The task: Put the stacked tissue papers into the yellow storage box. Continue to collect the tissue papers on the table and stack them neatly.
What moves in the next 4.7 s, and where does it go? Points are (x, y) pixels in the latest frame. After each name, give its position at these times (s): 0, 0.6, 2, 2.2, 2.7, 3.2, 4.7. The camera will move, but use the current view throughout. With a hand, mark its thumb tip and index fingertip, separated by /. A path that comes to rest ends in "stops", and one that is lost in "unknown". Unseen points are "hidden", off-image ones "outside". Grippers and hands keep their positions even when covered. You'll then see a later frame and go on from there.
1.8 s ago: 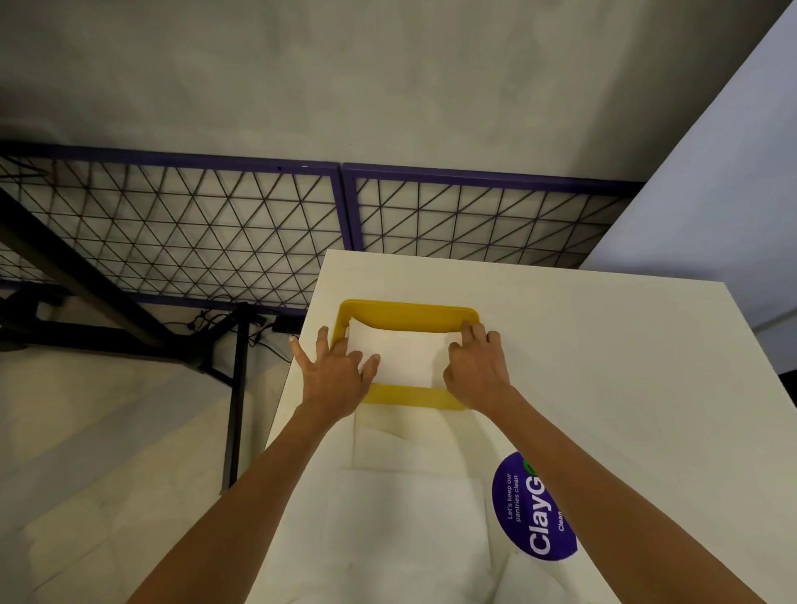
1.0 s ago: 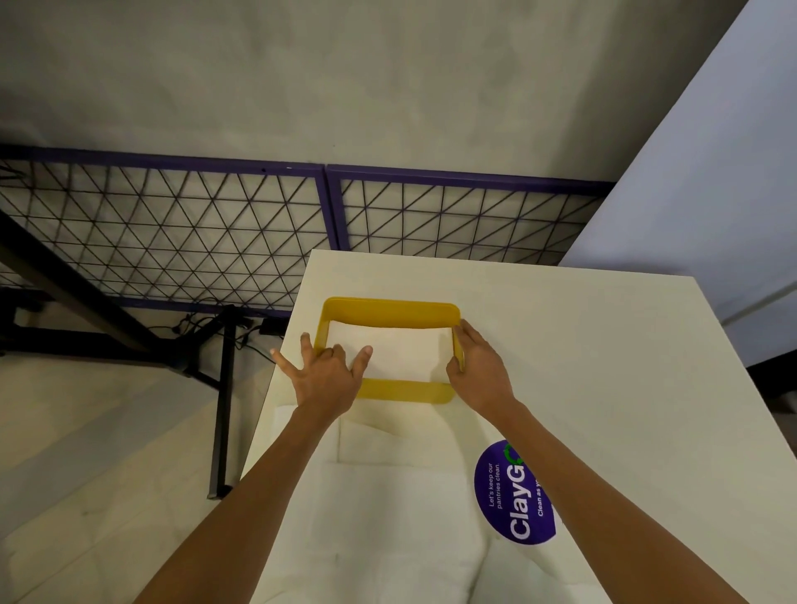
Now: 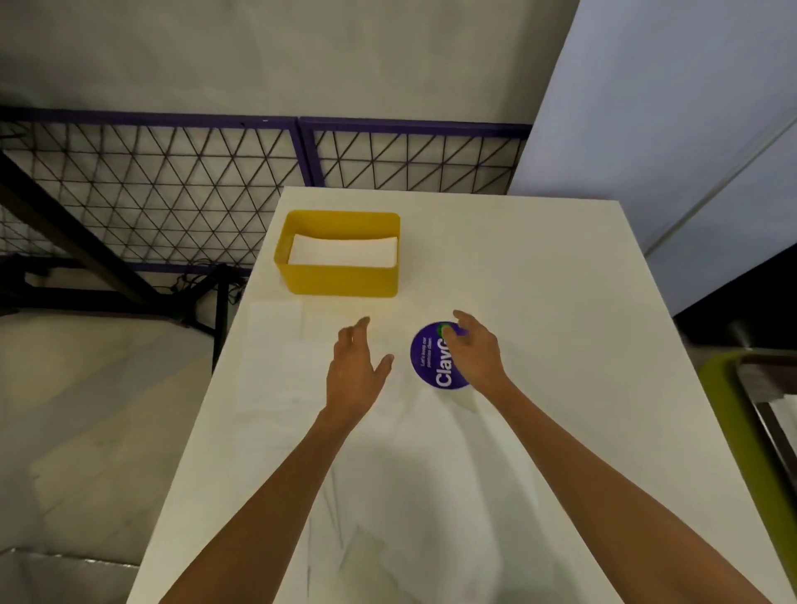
stack of white tissue papers: (398, 463) (398, 463) (462, 449) (480, 456) (507, 470) (523, 483) (509, 477)
left hand: (390, 351)/(364, 315) (415, 466)/(381, 438) (464, 472)/(456, 451) (484, 469)/(467, 436) (460, 490)/(428, 456) (470, 514)/(429, 479) (453, 496)/(413, 480)
right hand: (446, 328)/(455, 312) (492, 438)/(487, 428) (521, 439)/(488, 443) (521, 458)/(499, 456) (548, 494)/(538, 482) (569, 504)/(558, 498) (549, 494)/(539, 492)

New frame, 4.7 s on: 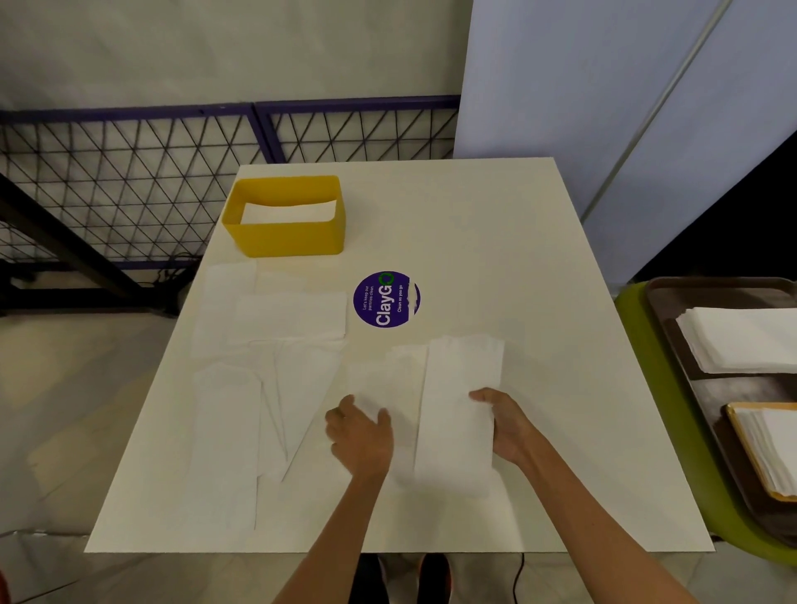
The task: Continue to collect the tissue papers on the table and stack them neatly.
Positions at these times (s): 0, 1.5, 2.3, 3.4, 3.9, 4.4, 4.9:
stack of white tissue papers: (458, 412) (473, 402) (512, 404) (495, 382) (511, 366) (488, 366) (500, 363)
left hand: (384, 410)/(351, 401) (437, 379)/(434, 375) (437, 409)/(396, 400) (471, 362)/(467, 347) (453, 394)/(443, 395) (436, 382)/(433, 358) (448, 378)/(437, 354)
right hand: (466, 400)/(457, 399) (481, 376)/(468, 381) (521, 380)/(511, 386) (511, 342)/(479, 352) (513, 354)/(508, 347) (537, 363)/(542, 347) (541, 375)/(556, 352)

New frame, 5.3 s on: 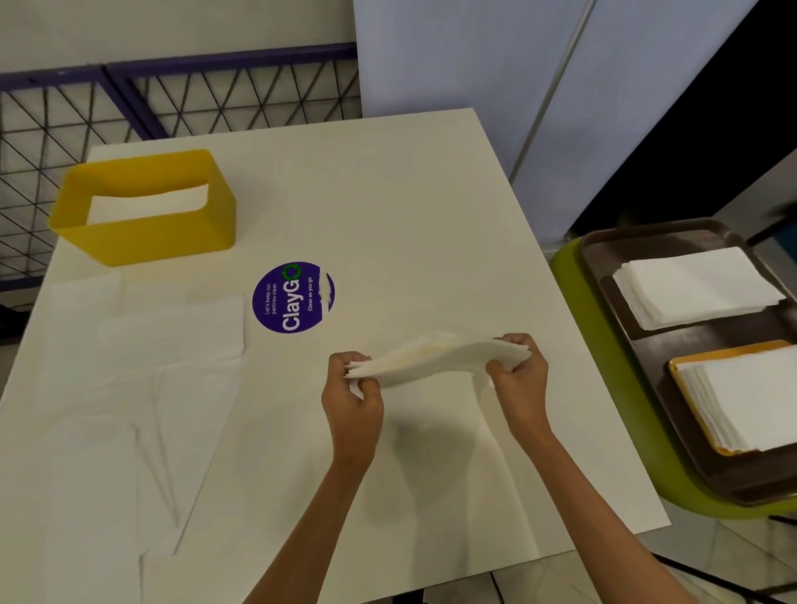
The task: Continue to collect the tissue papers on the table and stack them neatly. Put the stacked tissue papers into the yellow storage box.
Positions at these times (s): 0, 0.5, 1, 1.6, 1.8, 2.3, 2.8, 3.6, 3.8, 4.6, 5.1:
stack of white tissue papers: (436, 357) (430, 366) (430, 364) (430, 359) (422, 348) (305, 256) (151, 197) (145, 203) (147, 203) (137, 204) (144, 204)
left hand: (369, 371)/(367, 360) (358, 380)/(355, 357) (363, 375)/(364, 358) (363, 368)/(362, 356) (351, 355)/(352, 355) (207, 273)/(211, 270) (42, 206)/(46, 199) (65, 190)/(93, 212) (61, 192)/(98, 221) (65, 191)/(102, 225) (69, 203)/(62, 180)
right hand: (486, 363)/(492, 346) (486, 370)/(487, 351) (485, 357)/(492, 351) (490, 359)/(487, 345) (485, 340)/(481, 330) (383, 237)/(380, 238) (227, 170)/(233, 168) (204, 183)/(206, 186) (207, 187)/(207, 192) (188, 173)/(191, 172) (158, 162)/(172, 141)

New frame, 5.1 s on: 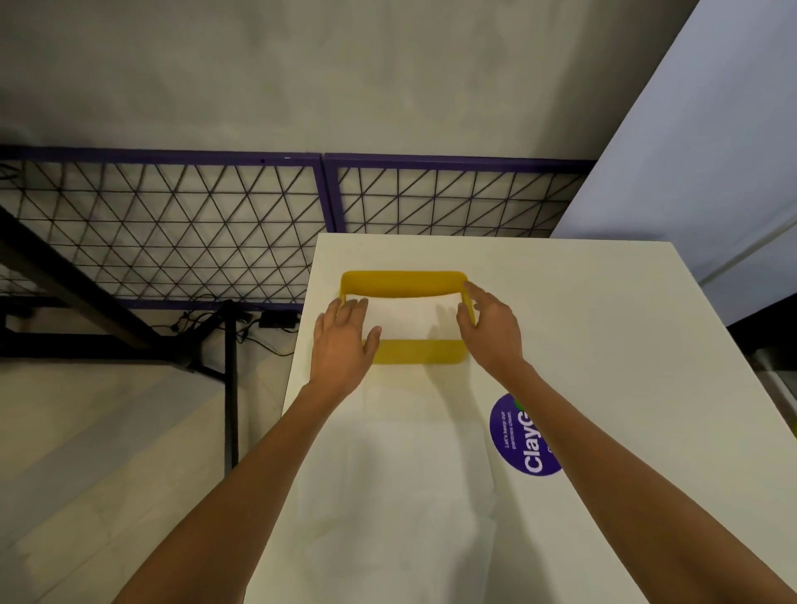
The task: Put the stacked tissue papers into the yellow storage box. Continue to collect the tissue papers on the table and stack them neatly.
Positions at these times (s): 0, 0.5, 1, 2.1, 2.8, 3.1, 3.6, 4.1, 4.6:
left hand: (375, 325)/(362, 298) (380, 483)/(357, 435) outside outside outside outside outside outside outside
right hand: (463, 301)/(467, 278) (488, 434)/(476, 421) (486, 589)/(469, 575) outside outside/(476, 601) outside/(503, 602) outside outside (537, 580)/outside

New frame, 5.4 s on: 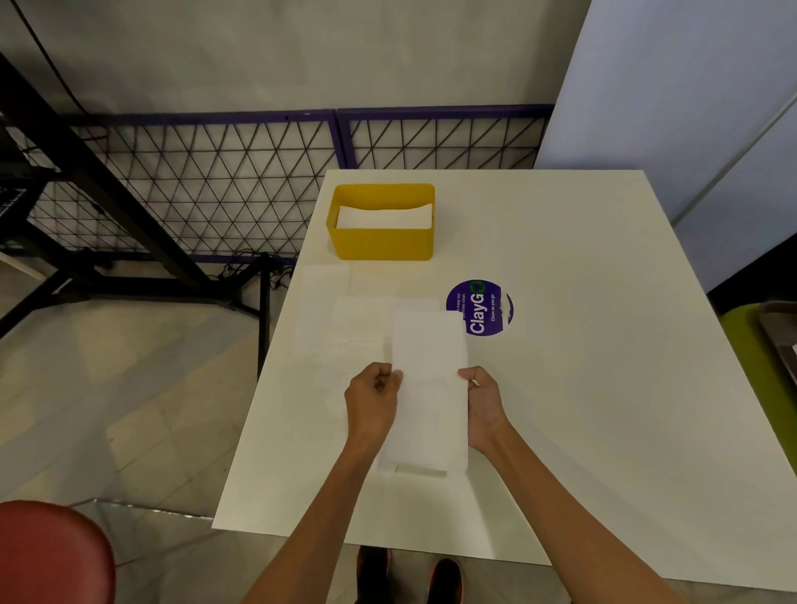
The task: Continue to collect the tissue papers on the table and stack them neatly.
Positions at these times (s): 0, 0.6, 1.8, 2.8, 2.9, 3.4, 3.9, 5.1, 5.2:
stack of white tissue papers: (427, 391) (464, 399) (458, 377) (450, 357) (448, 351) (444, 334) (432, 327) (408, 318) (412, 323)
left hand: (396, 369)/(397, 374) (383, 404)/(348, 391) (429, 365)/(432, 364) (381, 328)/(383, 316) (376, 319)/(381, 304) (390, 320)/(388, 293) (390, 321)/(385, 302) (386, 302)/(385, 296) (390, 308)/(390, 300)
right hand: (456, 373)/(434, 370) (474, 380)/(464, 379) (482, 369)/(464, 363) (458, 338)/(451, 338) (456, 332)/(450, 332) (451, 317)/(450, 314) (443, 313)/(443, 307) (440, 297)/(421, 294) (454, 287)/(421, 296)

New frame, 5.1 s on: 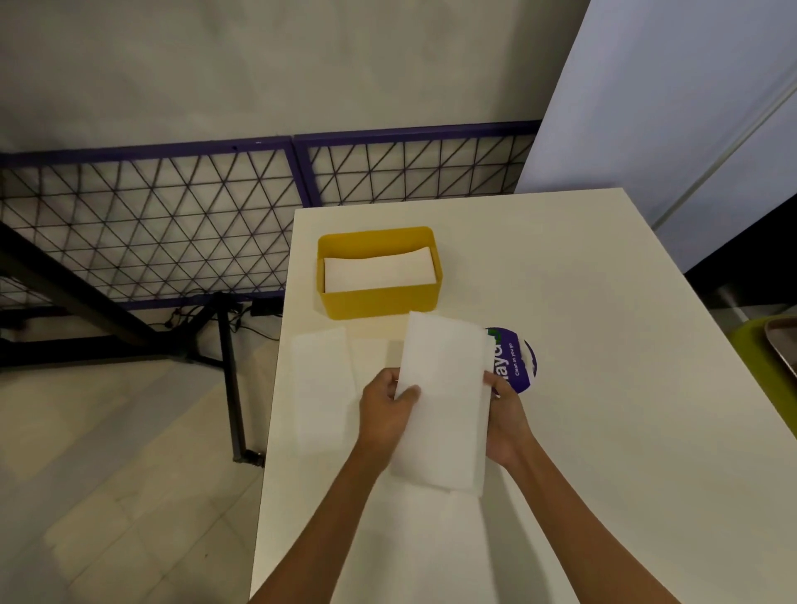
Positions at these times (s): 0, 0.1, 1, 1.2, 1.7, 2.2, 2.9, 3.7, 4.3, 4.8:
stack of white tissue papers: (443, 403) (449, 409) (502, 440) (509, 441) (533, 445) (560, 449) (559, 430) (568, 427) (584, 398) (568, 409)
left hand: (415, 388)/(412, 380) (420, 394)/(418, 384) (416, 471)/(381, 448) (430, 476)/(395, 447) (464, 465)/(424, 438) (451, 468)/(436, 449) (525, 407)/(520, 384) (547, 460)/(518, 433) (531, 405)/(523, 392) (515, 417)/(507, 398)
right hand: (474, 372)/(452, 371) (491, 362)/(449, 370) (510, 418)/(496, 414) (516, 420)/(502, 415) (540, 424)/(525, 418) (569, 427)/(554, 423) (583, 383)/(541, 392) (608, 412)/(598, 399) (621, 401)/(635, 387) (612, 413)/(617, 399)

